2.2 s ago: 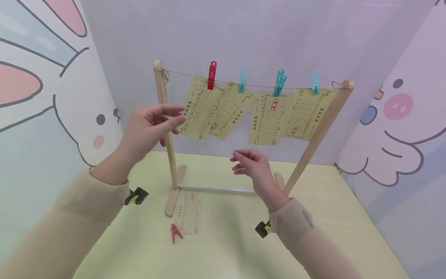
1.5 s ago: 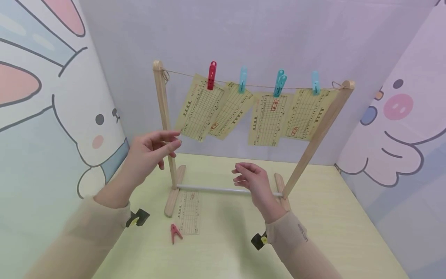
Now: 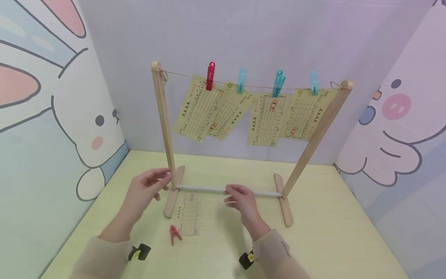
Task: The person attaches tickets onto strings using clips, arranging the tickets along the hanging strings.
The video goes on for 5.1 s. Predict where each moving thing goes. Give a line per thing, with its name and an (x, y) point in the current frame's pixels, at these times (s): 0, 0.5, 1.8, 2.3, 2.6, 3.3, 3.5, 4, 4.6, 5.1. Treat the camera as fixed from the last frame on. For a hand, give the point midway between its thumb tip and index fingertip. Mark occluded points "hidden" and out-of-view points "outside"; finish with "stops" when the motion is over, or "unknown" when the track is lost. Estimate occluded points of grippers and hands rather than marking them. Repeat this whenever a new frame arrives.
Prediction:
yellow paper ticket: (188, 214) (188, 214) (188, 214) (188, 214) (188, 214) (187, 212) (187, 212) (189, 214) (194, 228) (197, 232)
left hand: (167, 175) (166, 188) (166, 215) (169, 223) (170, 226) (176, 230) (175, 231) (174, 233) (173, 232) (173, 229)
right hand: (226, 189) (219, 197) (204, 211) (199, 215) (196, 216) (195, 220) (195, 219) (195, 223) (203, 231) (207, 235)

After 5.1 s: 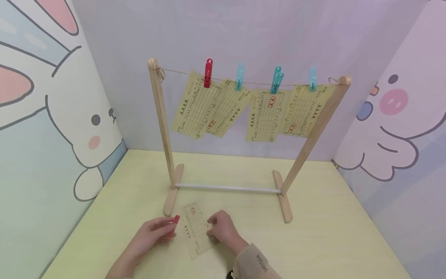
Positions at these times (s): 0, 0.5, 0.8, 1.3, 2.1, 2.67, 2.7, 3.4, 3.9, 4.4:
red clothespin: (174, 222) (177, 220) (177, 220) (171, 207) (167, 195) (165, 161) (165, 158) (162, 95) (165, 70) hidden
yellow paper ticket: (197, 229) (197, 231) (197, 230) (195, 229) (196, 203) (194, 178) (194, 176) (187, 142) (185, 119) hidden
left hand: (173, 227) (172, 226) (172, 222) (165, 209) (162, 191) (158, 160) (157, 158) (152, 89) (156, 60) unknown
right hand: (207, 232) (208, 235) (208, 237) (206, 232) (208, 208) (205, 187) (205, 186) (199, 153) (196, 135) unknown

